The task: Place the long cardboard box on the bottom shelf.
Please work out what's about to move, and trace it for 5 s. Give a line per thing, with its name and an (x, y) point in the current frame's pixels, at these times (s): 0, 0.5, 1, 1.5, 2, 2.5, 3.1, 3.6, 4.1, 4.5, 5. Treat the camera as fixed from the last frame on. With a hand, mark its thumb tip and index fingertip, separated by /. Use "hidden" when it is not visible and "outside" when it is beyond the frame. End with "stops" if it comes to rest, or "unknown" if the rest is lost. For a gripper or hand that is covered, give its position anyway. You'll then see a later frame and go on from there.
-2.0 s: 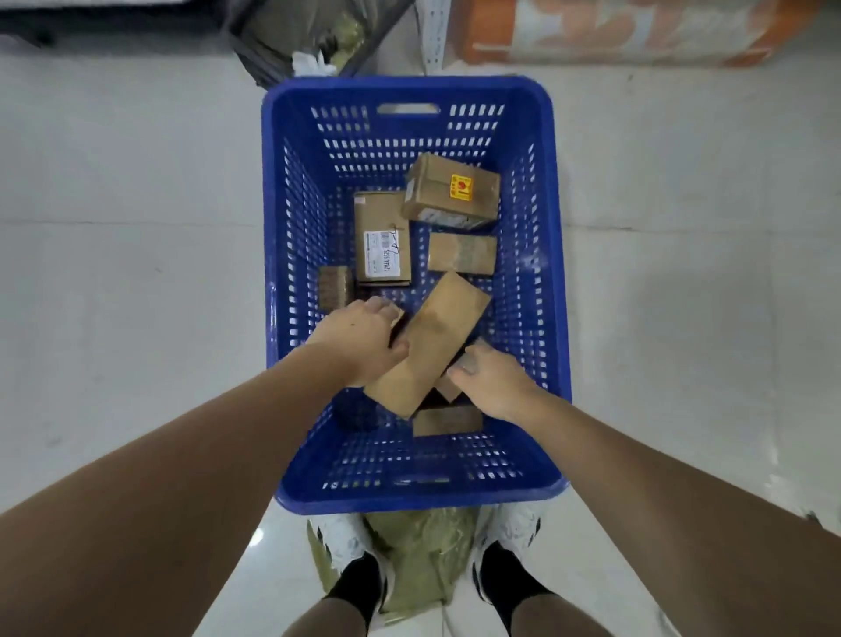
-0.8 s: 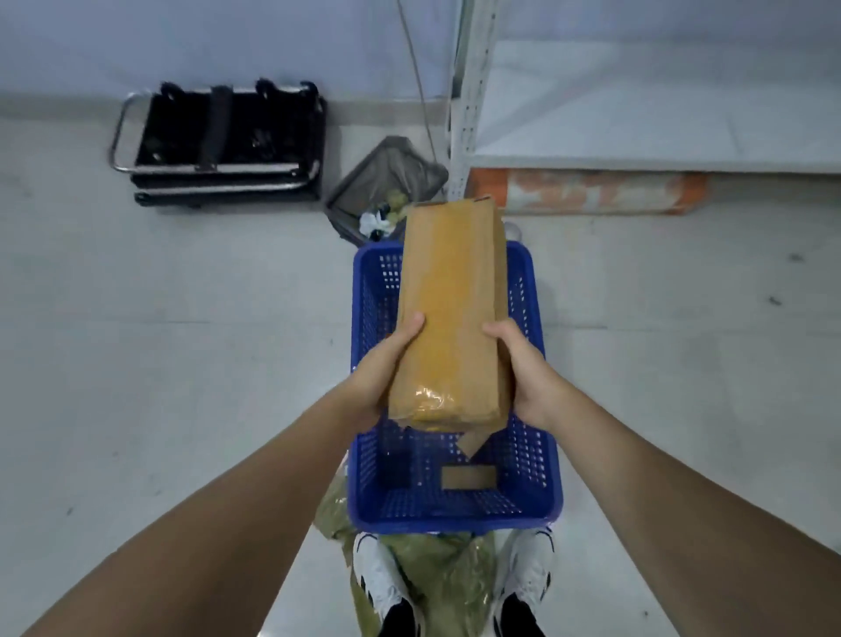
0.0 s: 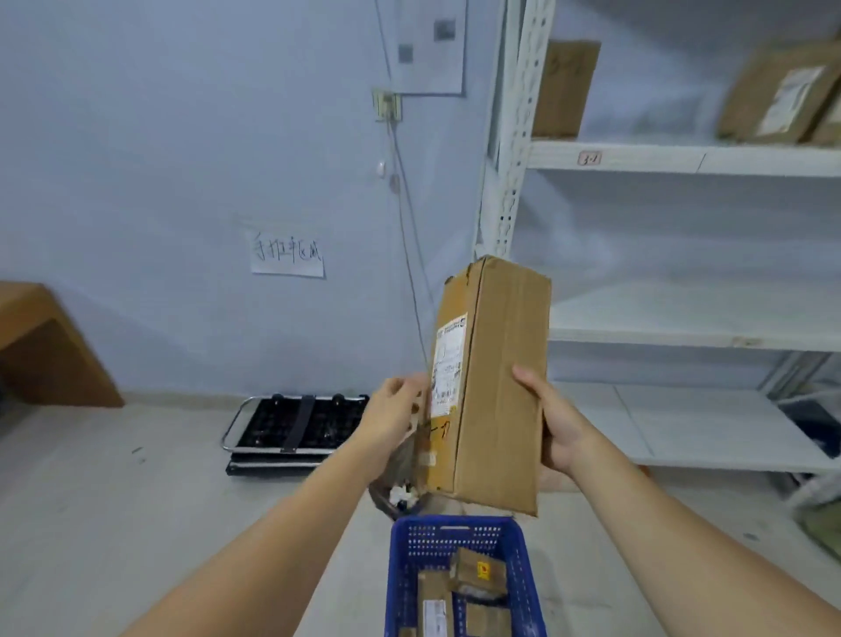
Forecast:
long cardboard box with yellow tape: (484, 385) (561, 266) (821, 136) (747, 312) outside outside outside outside outside outside outside
left hand: (425, 375)/(428, 389) (519, 256)/(539, 290) (803, 122)/(685, 151) (777, 310)/(742, 191) outside/(774, 116) outside outside outside outside outside outside
right hand: (504, 372)/(489, 384) (616, 244)/(571, 272) outside/(840, 190) outside outside outside outside outside outside outside outside

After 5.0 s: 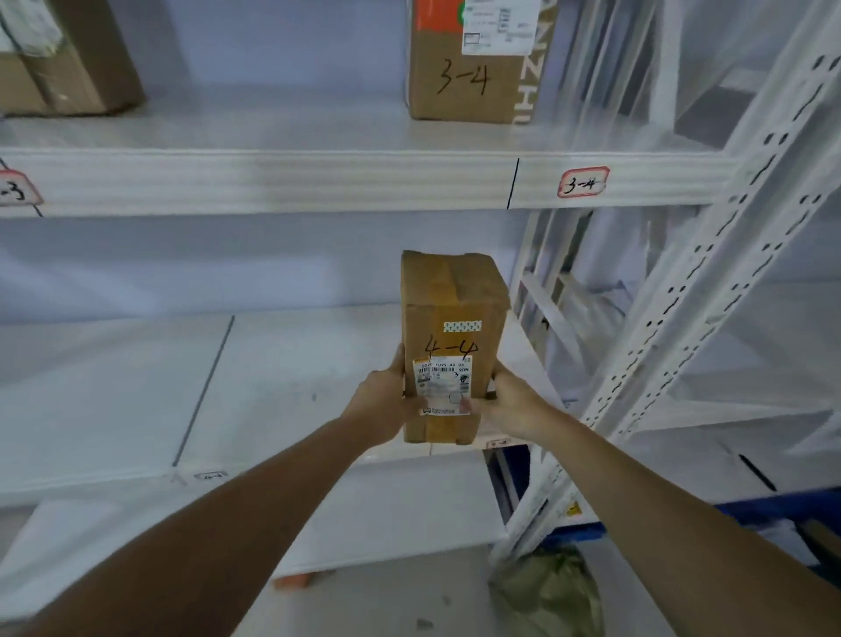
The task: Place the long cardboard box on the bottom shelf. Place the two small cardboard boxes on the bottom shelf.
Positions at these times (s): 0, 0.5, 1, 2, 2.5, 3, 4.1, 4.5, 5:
long cardboard box with yellow tape: (449, 349) (449, 324) (440, 299) (461, 288) hidden hidden hidden hidden hidden
left hand: (420, 398)/(418, 350) (424, 366)/(414, 338) (418, 337)/(411, 307) (333, 394)/(312, 359) outside unknown
right hand: (454, 407)/(465, 356) (458, 372)/(461, 342) (448, 341)/(452, 316) (396, 379)/(392, 352) outside unknown

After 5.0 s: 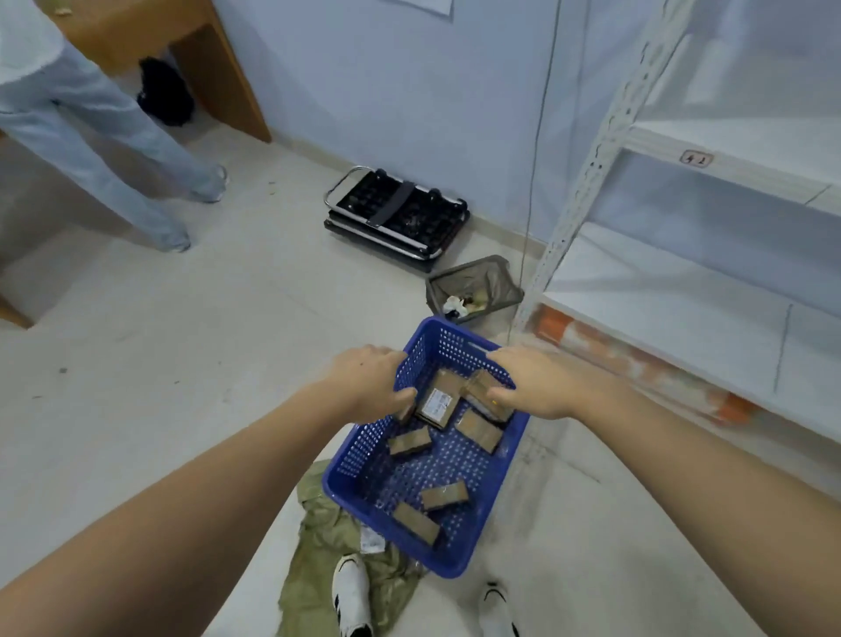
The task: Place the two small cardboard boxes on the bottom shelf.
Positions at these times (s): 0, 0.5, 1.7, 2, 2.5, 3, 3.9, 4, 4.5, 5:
small cardboard box marked 4-2 with red sticker: (409, 441) (409, 441) (416, 455) (414, 455) (411, 453) (402, 449) (409, 453) (409, 452) (438, 379) (606, 68)
small cardboard box marked 4-2: (444, 495) (444, 495) (447, 477) (441, 459) (440, 464) (441, 470) (446, 464) (444, 461) (477, 390) (779, 50)
left hand: (416, 385)/(403, 355) (414, 416)/(412, 399) (406, 452)/(405, 454) (415, 456)/(402, 451) (418, 460)/(401, 449) (400, 443)/(388, 448) (421, 474)/(396, 460) (423, 473)/(397, 459) (448, 414)/(428, 385) (636, 168)/(565, 104)
right hand: (488, 392)/(497, 376) (456, 447)/(467, 442) (445, 469)/(464, 474) (433, 468)/(452, 459) (429, 477)/(455, 467) (424, 484)/(453, 480) (426, 477)/(454, 480) (424, 475)/(451, 477) (449, 413)/(491, 400) (631, 168)/(769, 131)

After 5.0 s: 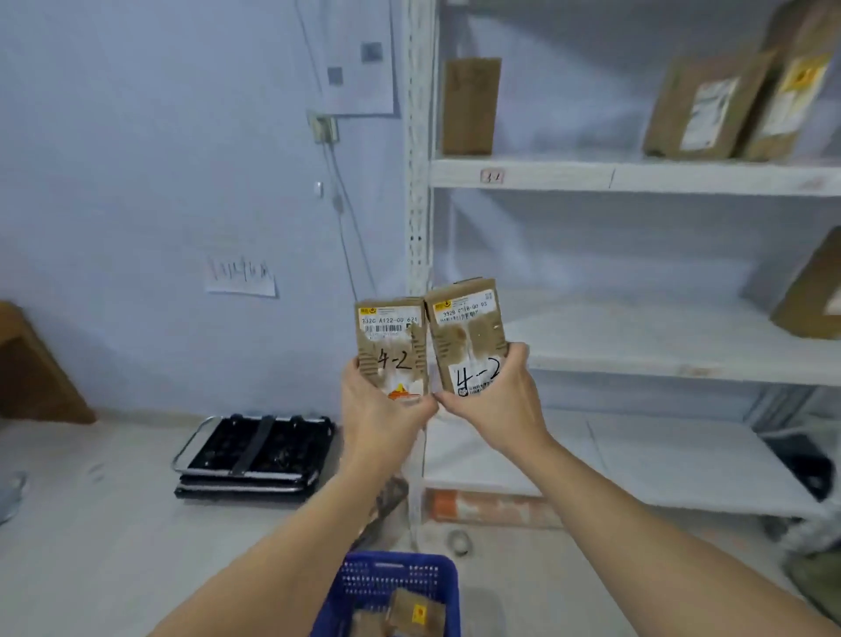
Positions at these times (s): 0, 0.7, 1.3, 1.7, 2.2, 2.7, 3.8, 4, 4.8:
small cardboard box marked 4-2 with red sticker: (392, 349) (739, 114) outside outside (785, 207) (566, 234) (470, 293) (469, 296) (468, 282)
small cardboard box marked 4-2: (468, 338) outside outside outside outside (692, 213) (507, 287) (505, 289) (500, 283)
left hand: (432, 403)/(376, 370) outside/(706, 146) outside outside (834, 249)/(759, 218) (600, 265)/(551, 245) (491, 312)/(462, 303) (483, 317)/(460, 305) (481, 301)/(458, 290)
right hand: (430, 403)/(487, 364) outside outside outside outside (671, 257)/(696, 210) (494, 314)/(520, 296) (487, 315)/(514, 302) (492, 307)/(510, 294)

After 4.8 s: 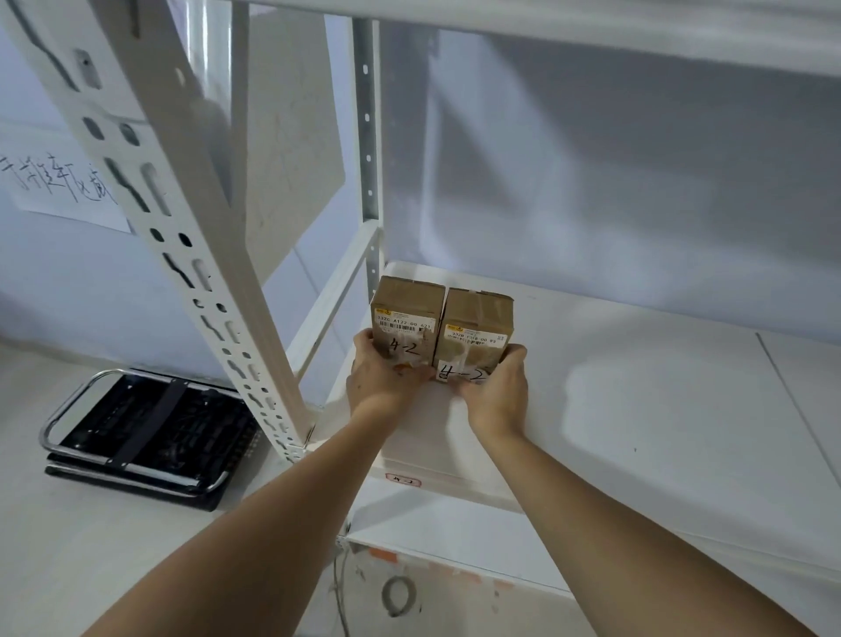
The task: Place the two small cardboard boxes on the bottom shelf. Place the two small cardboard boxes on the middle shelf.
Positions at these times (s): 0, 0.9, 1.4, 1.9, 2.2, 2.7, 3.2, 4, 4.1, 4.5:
left hand: (429, 367)/(383, 340) (367, 562)/(340, 457) unknown
right hand: (451, 379)/(491, 359) (502, 556)/(493, 448) unknown

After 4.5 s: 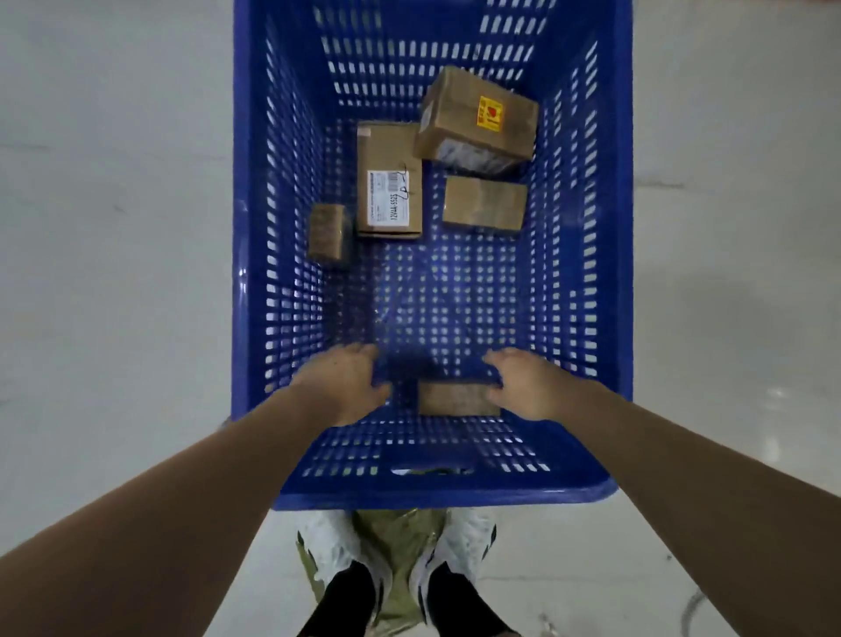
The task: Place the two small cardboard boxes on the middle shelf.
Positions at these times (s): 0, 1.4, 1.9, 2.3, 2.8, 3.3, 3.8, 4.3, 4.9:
small cardboard box marked 4-3: (330, 234) (303, 227) (384, 327) (390, 324) (391, 311) (394, 300) (399, 328) (399, 312) (460, 137)
small cardboard box marked 3-4: (459, 398) (462, 307) (461, 294) (463, 297) (461, 321) (457, 337) (462, 328) (448, 320) (632, 121)
left hand: (389, 383)/(375, 344) (339, 275)/(350, 229) (412, 287)/(376, 273) (410, 262)/(362, 268) (414, 318)/(346, 309) (383, 339)/(370, 279) (393, 314)/(382, 281) (391, 306)/(376, 311) (476, 127)/(462, 141)
right hand: (483, 388)/(487, 351) (467, 309)/(476, 314) (445, 329)/(485, 293) (469, 332)/(484, 283) (457, 291)/(507, 289) (442, 324)/(498, 299) (438, 328)/(479, 323) (446, 308)/(455, 306) (667, 48)/(656, 75)

